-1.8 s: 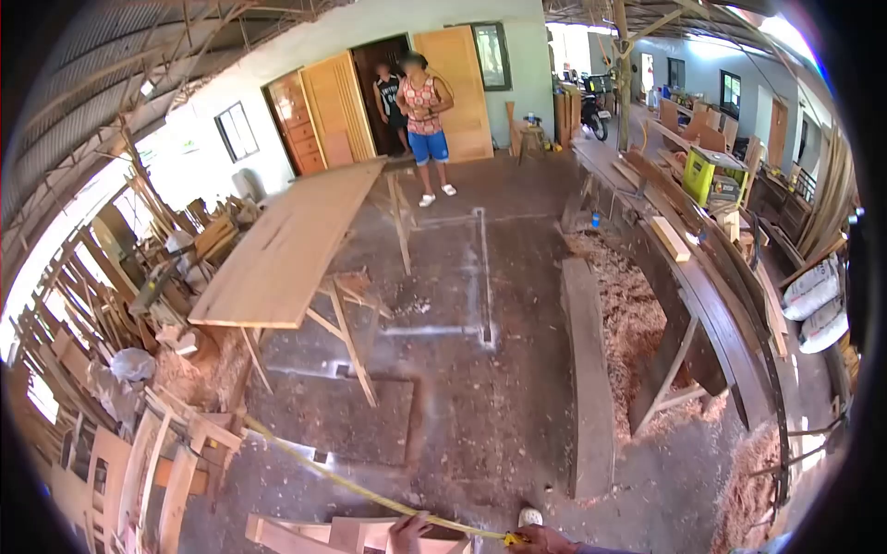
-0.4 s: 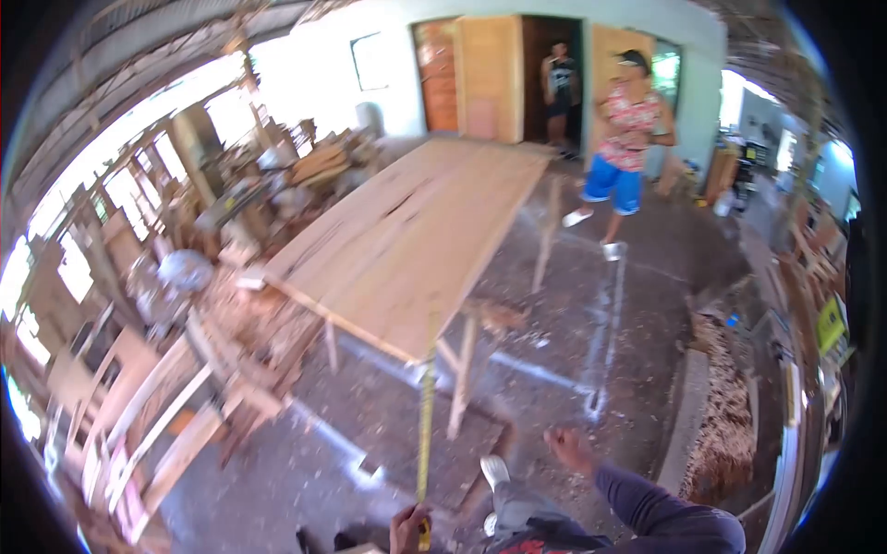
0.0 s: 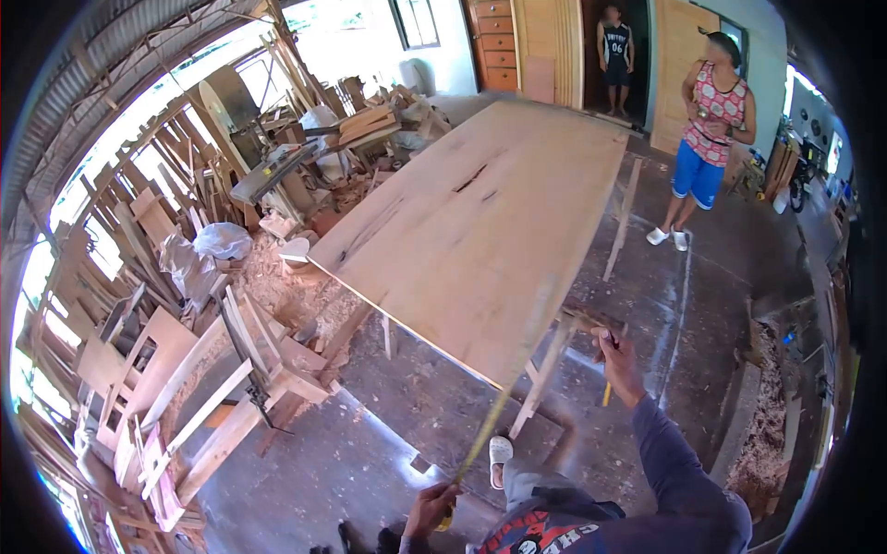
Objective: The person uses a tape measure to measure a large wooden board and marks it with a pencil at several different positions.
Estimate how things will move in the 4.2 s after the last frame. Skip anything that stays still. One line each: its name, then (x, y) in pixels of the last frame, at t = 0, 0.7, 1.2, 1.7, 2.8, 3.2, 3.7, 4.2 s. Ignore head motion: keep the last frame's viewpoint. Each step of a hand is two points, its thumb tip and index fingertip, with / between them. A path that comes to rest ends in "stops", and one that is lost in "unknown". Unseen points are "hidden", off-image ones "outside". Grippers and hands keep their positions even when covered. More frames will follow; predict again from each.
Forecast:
yellow tape measure: (443, 517) (367, 279) (412, 236) (380, 266) (392, 237) (341, 219) (298, 212) (324, 207)
yellow pencil: (608, 386) (525, 356) (478, 337) (414, 311) (419, 333) (421, 341) (354, 255) (344, 270)
left hand: (455, 489)/(460, 494) (393, 271)/(392, 276) (430, 237)/(430, 241) (397, 262)/(401, 267) (374, 241)/(383, 247) (337, 218)/(342, 224) (302, 204)/(306, 207) (319, 211)/(321, 216)
right hand: (605, 335)/(596, 335) (544, 309)/(563, 311) (473, 329)/(481, 336) (430, 287)/(437, 291) (430, 286)/(436, 286) (436, 309)/(441, 312) (361, 242)/(367, 240) (352, 249)/(358, 248)

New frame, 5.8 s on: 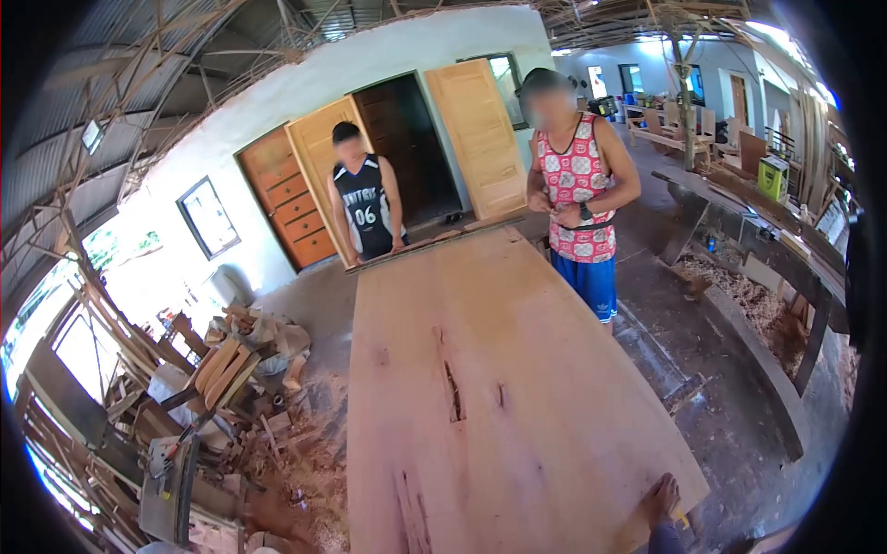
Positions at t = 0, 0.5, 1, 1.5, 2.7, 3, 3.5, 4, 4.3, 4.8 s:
yellow tape measure: hidden outside outside outside outside outside (441, 547) outside outside outside
yellow pencil: hidden (666, 509) (645, 549) outside hidden hidden (621, 521) hidden hidden hidden

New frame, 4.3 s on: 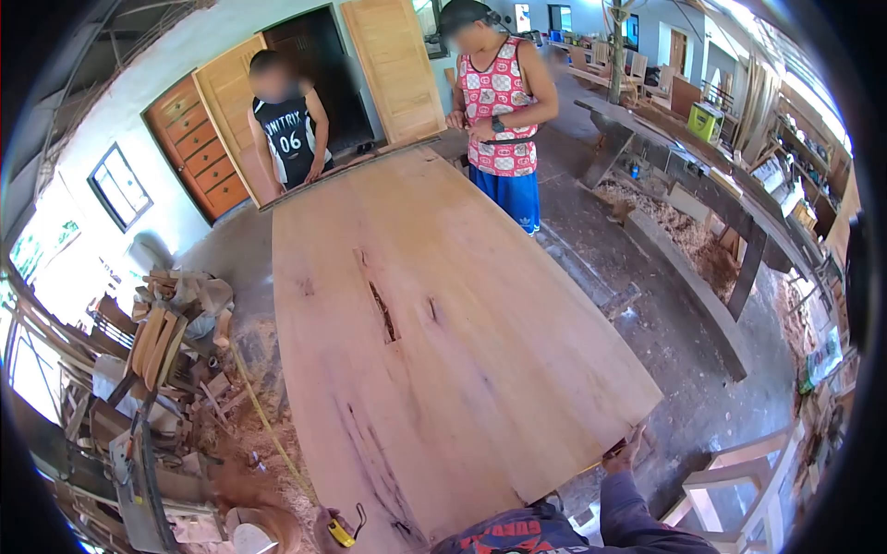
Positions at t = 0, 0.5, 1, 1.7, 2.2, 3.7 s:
yellow tape measure: (340, 532) (398, 508) (444, 458) (443, 456) (435, 447) (324, 495)
left hand: (325, 511)/(334, 512) (398, 479)/(402, 482) (466, 436)/(458, 442) (467, 431)/(460, 440) (454, 427)/(454, 428) (328, 469)/(325, 476)
right hand: (644, 429)/(620, 434) (634, 421)/(633, 431) (593, 420)/(609, 421) (593, 419)/(609, 420) (594, 420)/(609, 421) (552, 402)/(562, 383)

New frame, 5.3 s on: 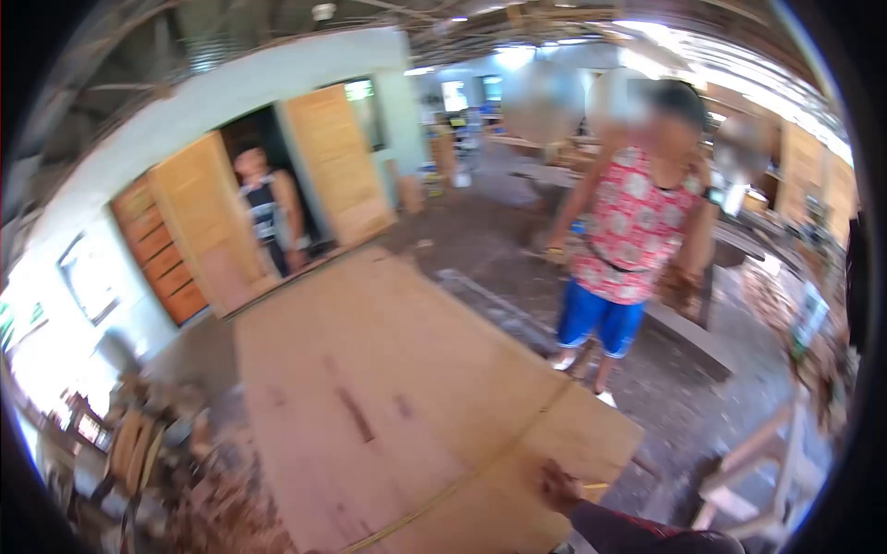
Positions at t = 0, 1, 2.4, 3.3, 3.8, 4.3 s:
yellow tape measure: (353, 547) outside (359, 553) outside outside outside
yellow pencil: (590, 486) (579, 509) (579, 511) (571, 522) (582, 507) (597, 488)
right hand: (540, 485)/(542, 472) (537, 500)/(536, 490) (534, 506)/(534, 497) (526, 511)/(527, 501) (535, 496)/(536, 485) (549, 479)/(549, 467)

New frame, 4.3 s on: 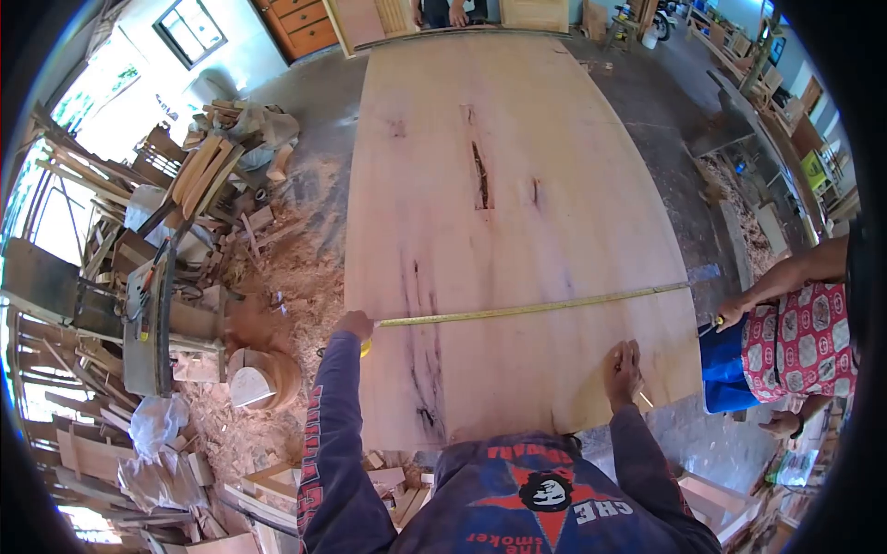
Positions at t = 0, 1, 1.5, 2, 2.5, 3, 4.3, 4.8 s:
yellow pencil: (644, 397) (632, 395) (609, 350) (615, 358) (626, 343) (607, 331) (607, 340) (606, 338)
right hand: (619, 354)/(625, 343) (641, 336)/(640, 327) (628, 339)/(620, 345) (603, 344)/(599, 344) (612, 322)/(614, 316) (601, 317)/(602, 306) stops

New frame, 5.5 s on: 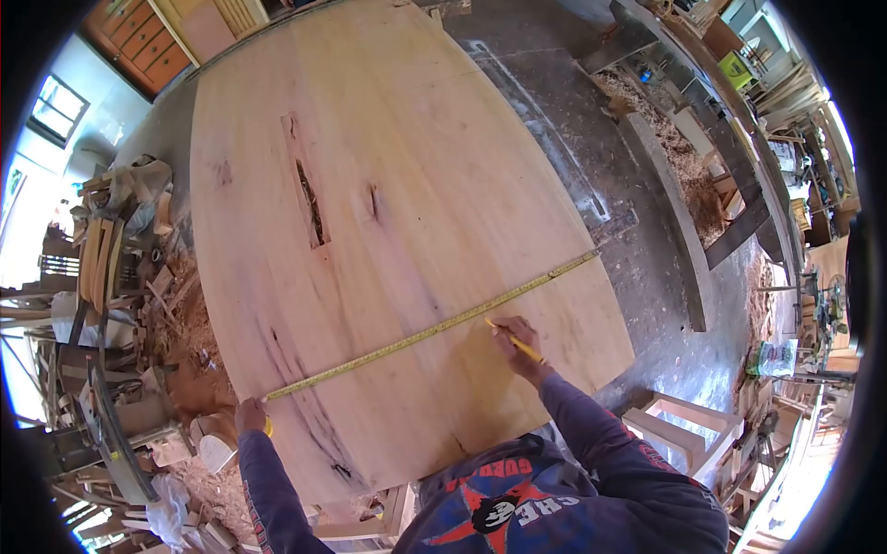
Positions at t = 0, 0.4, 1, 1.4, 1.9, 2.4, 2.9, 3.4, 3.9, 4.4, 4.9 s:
yellow pencil: (517, 342) (523, 305) (521, 307) (520, 306) (519, 303) (520, 301) (519, 303) (508, 333) (522, 313) (510, 307) (473, 435)
right hand: (498, 332)/(497, 323) (495, 316)/(498, 313) (493, 313)/(497, 309) (493, 313)/(497, 310) (493, 312)/(497, 311) (493, 310)/(497, 311) (492, 310)/(498, 312) (487, 322)/(490, 323) (490, 316)/(496, 317) (486, 315)/(492, 315) (469, 426)/(467, 422)

